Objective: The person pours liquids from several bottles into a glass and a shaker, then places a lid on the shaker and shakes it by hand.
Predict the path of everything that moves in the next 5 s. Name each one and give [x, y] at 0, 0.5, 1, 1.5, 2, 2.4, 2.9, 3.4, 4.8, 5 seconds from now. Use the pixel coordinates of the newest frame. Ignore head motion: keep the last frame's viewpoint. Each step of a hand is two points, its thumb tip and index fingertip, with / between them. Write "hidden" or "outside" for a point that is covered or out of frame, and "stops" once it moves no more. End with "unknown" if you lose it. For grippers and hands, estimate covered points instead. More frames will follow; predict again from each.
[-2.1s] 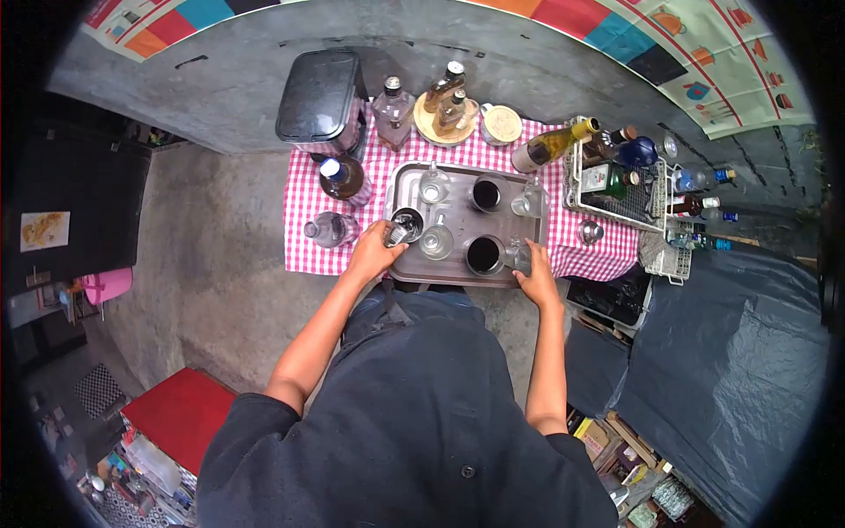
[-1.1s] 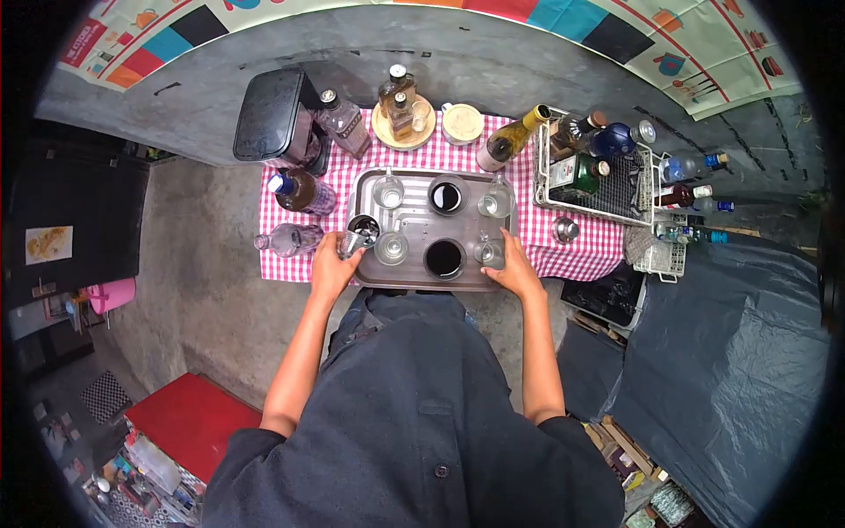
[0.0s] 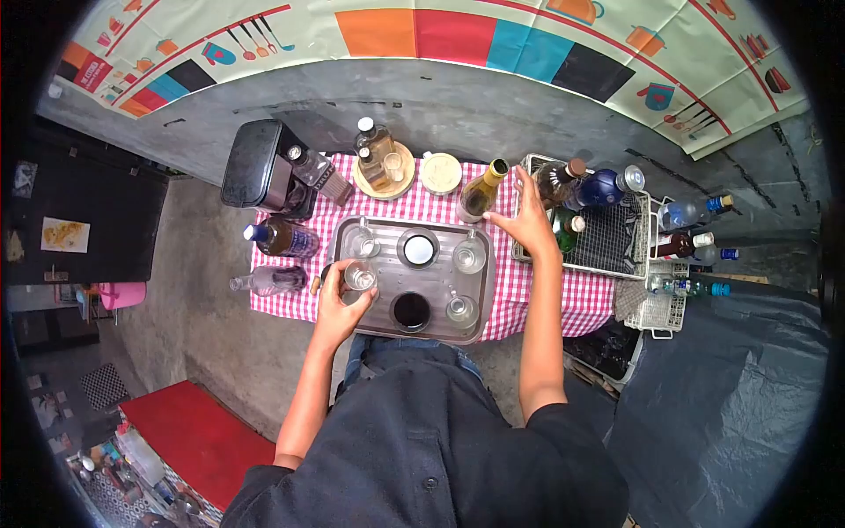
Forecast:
small clear shot glass: [357, 280] [349, 272] [353, 271] [352, 266] [322, 289] [299, 290] [291, 300] [291, 298] [307, 291] [309, 291]
wine bottle with yellow neck: [481, 193] [483, 192] [490, 191] [532, 231] [381, 297] [372, 313] [380, 325] [373, 323] [387, 318] [389, 319]
left hand: [372, 290]/[357, 264] [368, 282]/[352, 256] [370, 281]/[356, 254] [370, 280]/[358, 247] [337, 305]/[327, 266] [310, 312]/[299, 273] [300, 316]/[290, 281] [299, 314]/[288, 279] [317, 309]/[304, 274] [319, 309]/[306, 274]
right hand: [488, 215]/[521, 167] [464, 209]/[486, 172] [471, 201]/[487, 177] [507, 253]/[519, 197] [383, 333]/[392, 292] [387, 349]/[395, 307] [403, 371]/[420, 327] [398, 366]/[416, 326] [411, 364]/[431, 324] unknown

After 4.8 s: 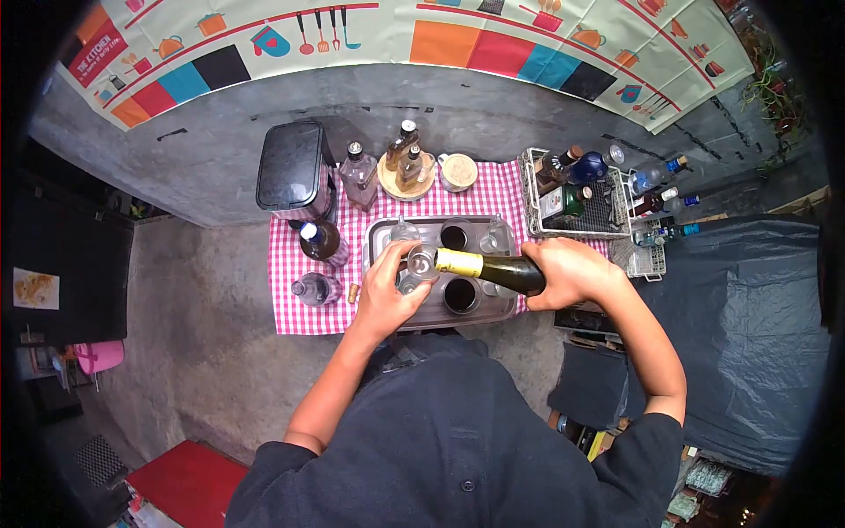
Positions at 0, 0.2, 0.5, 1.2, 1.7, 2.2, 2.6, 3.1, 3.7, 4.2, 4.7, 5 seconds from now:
small clear shot glass: [421, 263] [423, 263] [426, 264] [432, 264] [437, 262] [443, 259] [439, 248] [429, 270] [427, 276] [401, 284] [374, 298] [377, 298]
wine bottle with yellow neck: [502, 271] [503, 271] [505, 271] [511, 273] [515, 273] [518, 268] [554, 229] [530, 165] [503, 180] stops

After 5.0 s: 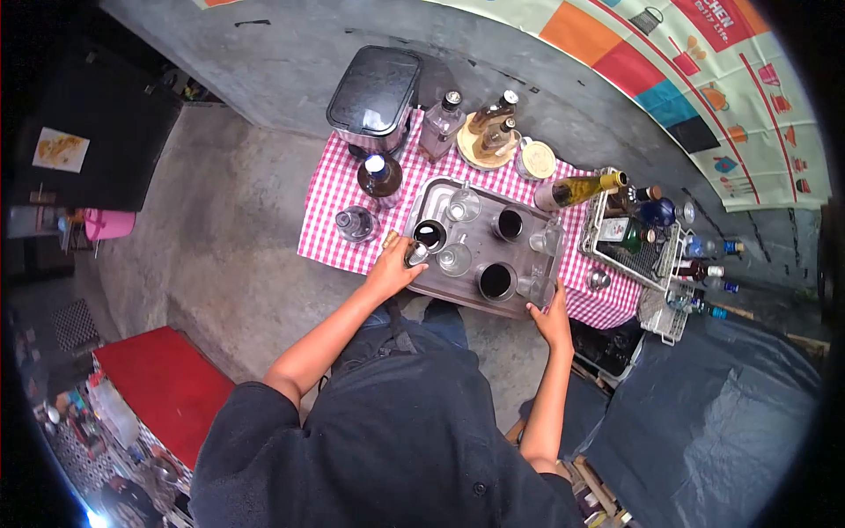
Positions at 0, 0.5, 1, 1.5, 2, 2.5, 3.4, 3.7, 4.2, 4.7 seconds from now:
small clear shot glass: [416, 255] [420, 244] [426, 241] [419, 241] [436, 246] [461, 262] [480, 257] [486, 251] [484, 238] [476, 222]
wine bottle with yellow neck: [577, 190] [577, 190] [577, 190] [577, 190] [577, 190] [577, 190] [574, 189] [582, 187] [660, 197] [569, 248]
left hand: [425, 267]/[413, 243] [427, 258]/[414, 237] [428, 253]/[418, 230] [427, 255]/[414, 231] [444, 258]/[433, 233] [471, 272]/[456, 245] [491, 268]/[475, 243] [496, 264]/[479, 237] [497, 251]/[481, 223] [484, 239]/[476, 206]

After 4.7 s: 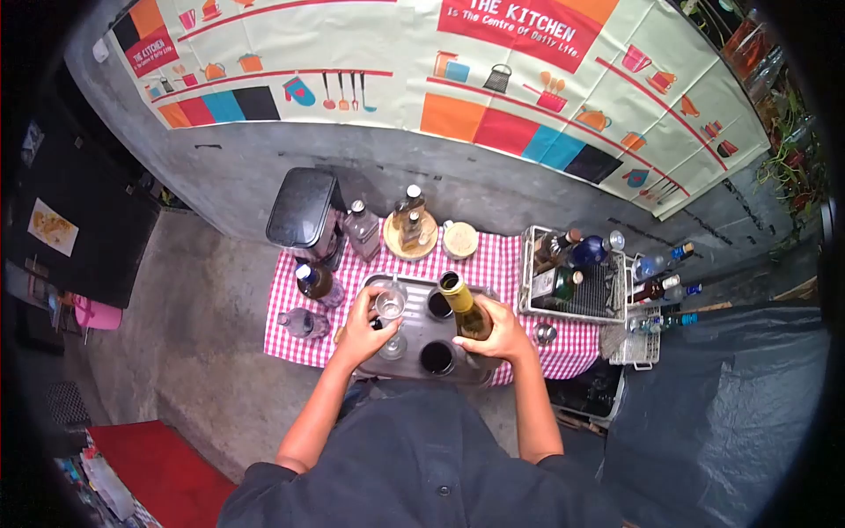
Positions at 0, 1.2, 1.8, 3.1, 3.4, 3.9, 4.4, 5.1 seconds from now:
small clear shot glass: [387, 308] [342, 340] [327, 344] [327, 358] [329, 360] [339, 364] [344, 366] [349, 355]
wine bottle with yellow neck: [467, 313] [409, 364] [398, 371] [397, 381] [398, 383] [405, 390] [415, 392] [443, 377]
left hand: [396, 321]/[384, 294] [346, 356]/[345, 324] [331, 360]/[327, 329] [330, 374]/[325, 343] [332, 376]/[327, 346] [342, 379]/[336, 349] [349, 382]/[344, 351] [359, 371]/[349, 339]
right hand: [455, 342]/[467, 309] [416, 393]/[440, 367] [407, 401]/[433, 376] [409, 413]/[432, 384] [410, 416]/[432, 387] [415, 423]/[440, 397] [425, 425]/[452, 400] [424, 400]/[446, 372]

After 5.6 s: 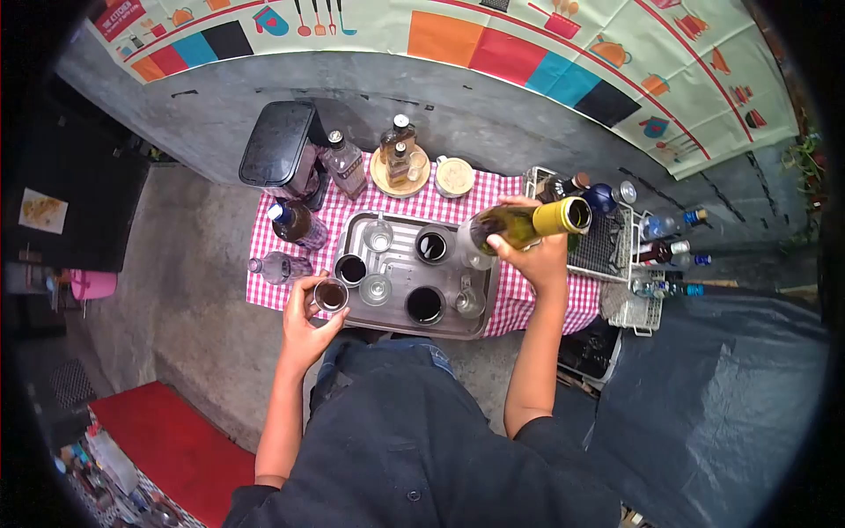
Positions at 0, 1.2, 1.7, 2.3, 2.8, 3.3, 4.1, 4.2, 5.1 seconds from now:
small clear shot glass: [329, 297] [345, 287] [335, 288] [339, 278] [339, 272] [327, 302] [344, 306] [345, 304] [350, 303]
wine bottle with yellow neck: [518, 226] [500, 191] stops
left hand: [345, 310]/[324, 280] [361, 296]/[336, 275] [348, 298]/[330, 278] [345, 290]/[333, 271] [343, 283]/[332, 262] [331, 311]/[324, 289] [343, 317]/[344, 295] stops
right hand: [488, 240]/[508, 204] [492, 205]/[511, 182] [475, 309]/[506, 273] [450, 335]/[489, 308] [427, 336]/[465, 311] [379, 342]/[404, 311] [370, 340]/[385, 313] [372, 340]/[387, 314] unknown

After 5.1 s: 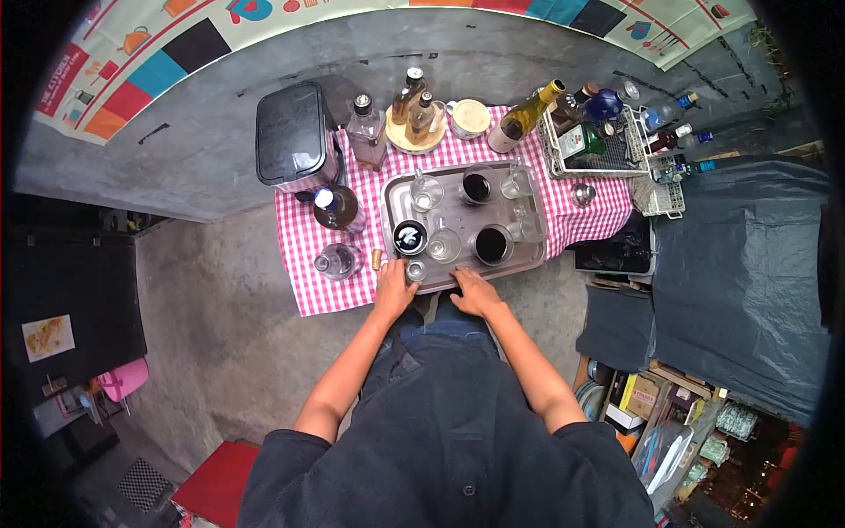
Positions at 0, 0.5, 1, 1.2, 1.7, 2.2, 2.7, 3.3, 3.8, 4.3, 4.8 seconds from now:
steel cocktail shaker cup: [409, 238] [410, 239] [410, 234] [410, 227] [436, 210] [543, 209] [554, 227] [594, 230] [562, 225] [518, 242] [482, 264]
steel cocktail shaker lid: [582, 194] [582, 194] [582, 194] [582, 194] [582, 194] [584, 196] [582, 196] [618, 215] [591, 215] [552, 229] [515, 248]
left hand: [418, 285]/[406, 263] [413, 261]/[391, 222] [416, 248]/[399, 214] [417, 242]/[396, 204] [445, 237]/[392, 160] [554, 232]/[484, 178] [557, 240]/[517, 215] [600, 250]/[581, 204] [570, 248]/[558, 190] [533, 264]/[525, 201] [501, 283]/[488, 218]

